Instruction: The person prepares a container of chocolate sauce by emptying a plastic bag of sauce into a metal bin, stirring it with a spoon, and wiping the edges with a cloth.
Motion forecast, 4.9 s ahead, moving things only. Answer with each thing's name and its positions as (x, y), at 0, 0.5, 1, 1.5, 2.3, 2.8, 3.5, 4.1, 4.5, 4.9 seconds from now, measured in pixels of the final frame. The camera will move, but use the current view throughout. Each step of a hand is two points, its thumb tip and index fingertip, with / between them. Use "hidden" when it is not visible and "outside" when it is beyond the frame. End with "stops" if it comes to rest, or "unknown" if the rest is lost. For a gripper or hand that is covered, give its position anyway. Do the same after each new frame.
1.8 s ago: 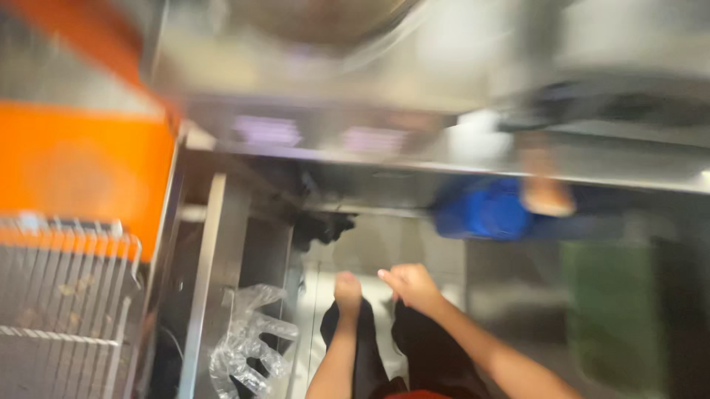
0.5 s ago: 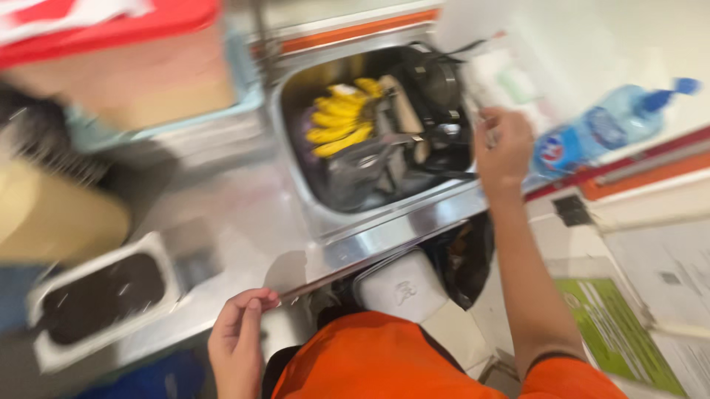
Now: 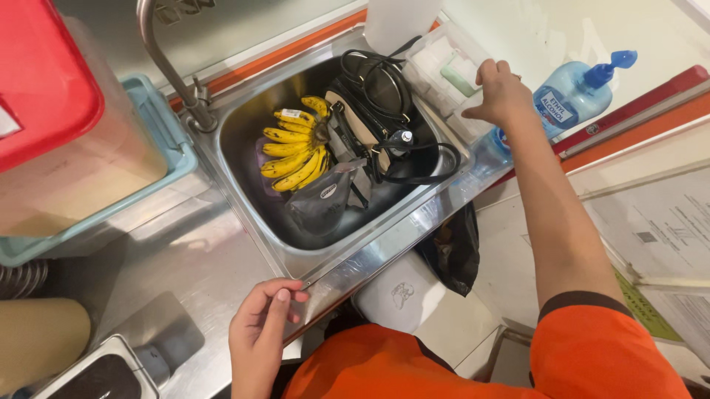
white paper tissue: hidden hidden hidden (461, 80) (436, 47) (205, 338) (117, 366) outside outside outside
clear tissue box lid with green latch: (453, 73) (491, 29) (485, 50) (485, 50) hidden hidden hidden hidden hidden hidden
left hand: (284, 293)/(297, 286) (271, 294)/(284, 286) (254, 310)/(264, 301) (257, 307)/(268, 300) (263, 299)/(271, 290) (217, 330)/(214, 323) outside outside outside outside
right hand: (466, 119)/(483, 82) (478, 75)/(475, 76) (462, 90)/(466, 90) (456, 92)/(458, 91) (452, 59)/(438, 51) (226, 343)/(198, 323) (135, 370)/(106, 368) outside outside outside

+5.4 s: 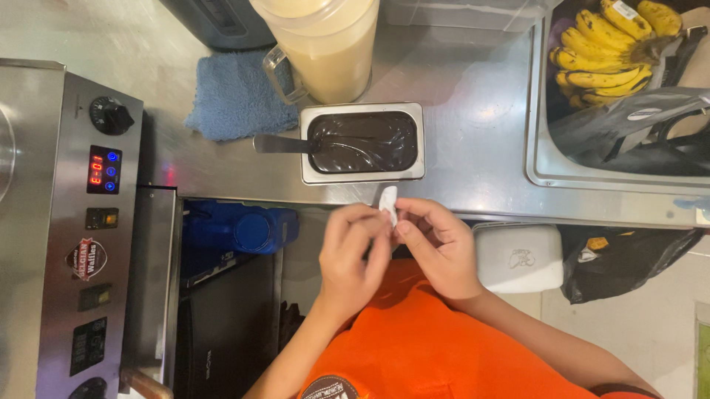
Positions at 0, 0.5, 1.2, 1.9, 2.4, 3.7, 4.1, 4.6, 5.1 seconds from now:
white paper tissue: (388, 205) (416, 199) (422, 166) (410, 95) (432, 169) (409, 190) (424, 169) (384, 175) (381, 215)
left hand: (387, 231)/(384, 219) (401, 232)/(404, 223) (384, 233)/(388, 225) (396, 240)/(399, 231) (323, 208)/(326, 201) (314, 190)/(322, 192) (313, 191)/(323, 194) (317, 193)/(325, 196) (327, 211)/(342, 212)
right hand: (404, 226)/(398, 207) (431, 202)/(424, 189) (442, 184)/(420, 165) (428, 101)/(416, 94) (442, 171)/(439, 163) (418, 191)/(418, 183) (432, 175)/(430, 165) (391, 182)/(389, 172) (392, 209)/(385, 200)

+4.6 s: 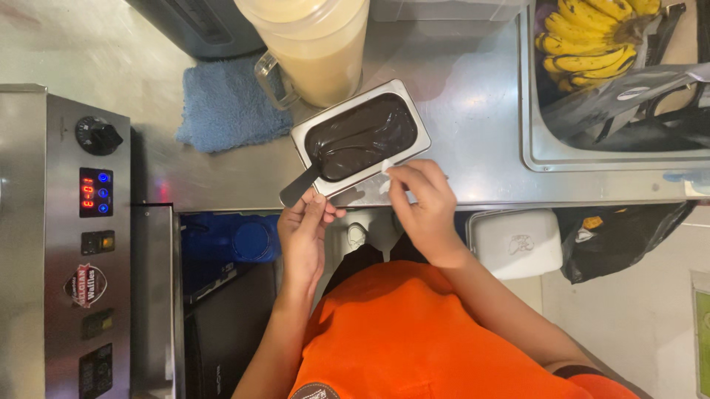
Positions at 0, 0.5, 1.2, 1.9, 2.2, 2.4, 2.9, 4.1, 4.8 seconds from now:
white paper tissue: (387, 172) (387, 212) (392, 228) (421, 163) (377, 183) (351, 200) (386, 177) (311, 204) (294, 154)
left hand: (319, 196)/(327, 198) (332, 213)/(346, 213) (377, 240)/(384, 222) (318, 190)/(335, 196) (324, 196)/(337, 203) (324, 196)/(337, 202) (315, 198)/(325, 197) (311, 199)/(306, 197) (290, 150)/(289, 154)
right hand: (395, 179)/(393, 169) (397, 206)/(390, 197) (399, 217)/(391, 210) (423, 159)/(432, 155) (380, 179)/(388, 175) (359, 197)/(364, 192) (388, 182)/(392, 171) (360, 179)/(356, 178) (357, 178)/(348, 176)

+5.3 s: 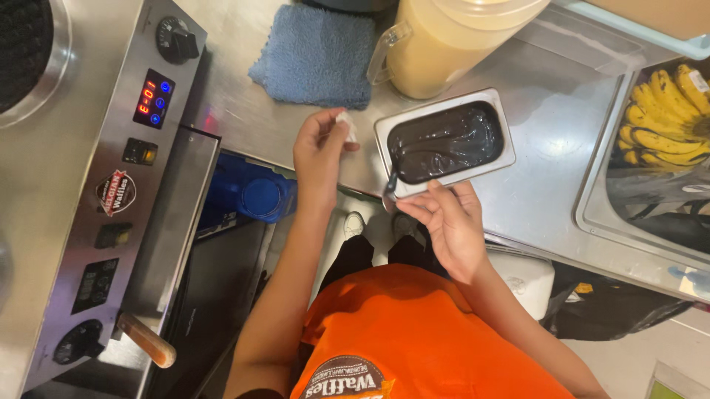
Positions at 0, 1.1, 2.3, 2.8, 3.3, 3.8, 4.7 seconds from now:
metal bin of chocolate sauce with spreader: (445, 142) (453, 163) (453, 163) (452, 162) (456, 163) (474, 180) (480, 194)
white paper tissue: (345, 125) (421, 125) (446, 134) (421, 128) (398, 123) (475, 115) (579, 157)
left hand: (344, 122)/(344, 112) (416, 131)/(413, 133) (432, 138)/(442, 134) (369, 168)/(374, 164) (393, 123)/(393, 115) (466, 113)/(471, 106) (567, 144)/(577, 137)
right hand: (435, 184)/(428, 181) (481, 201)/(488, 147) (480, 199)/(493, 150) (480, 199)/(491, 148) (483, 200)/(492, 151) (504, 213)/(515, 165) (517, 213)/(516, 165)

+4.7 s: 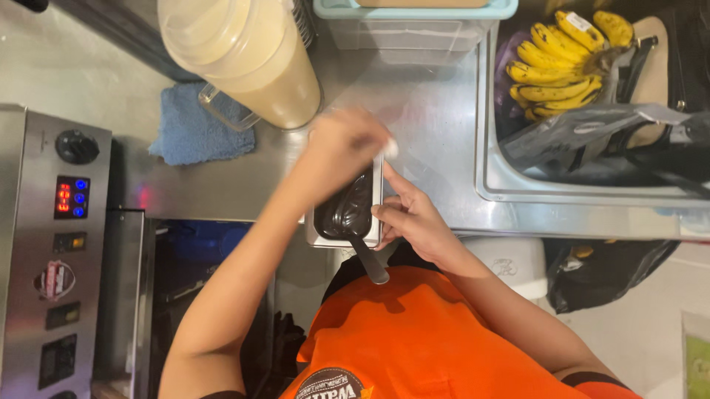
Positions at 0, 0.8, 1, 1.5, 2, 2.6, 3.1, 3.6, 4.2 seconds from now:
metal bin of chocolate sauce with spreader: (345, 202) (323, 210) (280, 297) outside outside outside outside outside outside
left hand: (374, 140)/(378, 132) (288, 190)/(304, 197) (260, 267)/(278, 265) outside outside outside outside outside unknown
right hand: (376, 210)/(379, 165) (383, 177)/(360, 157) (348, 207)/(319, 198) outside outside outside outside outside outside

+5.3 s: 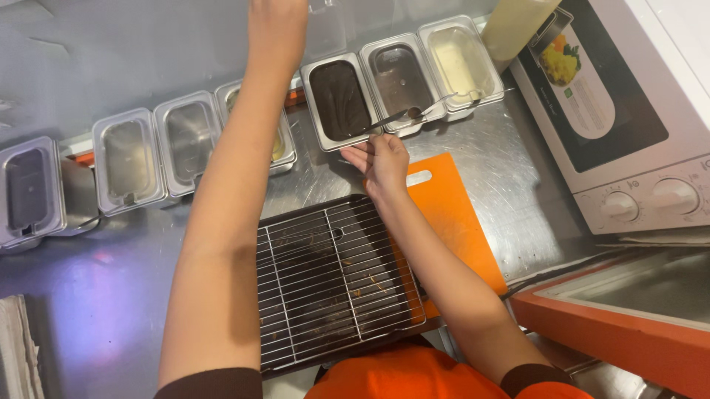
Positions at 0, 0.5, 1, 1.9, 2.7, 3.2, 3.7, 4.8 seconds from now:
white paper tissue: hidden hidden hidden hidden (296, 54) (314, 153) stops
clear plastic bin lid: (319, 22) (325, 24) (332, 27) (340, 91) (377, 13) (374, 46) (342, 79) (340, 98)
right hand: (374, 135)/(369, 137) (374, 136)/(371, 138) (385, 140)/(390, 132) (370, 158)/(376, 133) (420, 49)/(395, 36) (402, 67)/(405, 34) (375, 90)/(369, 63) (375, 108)/(371, 92)

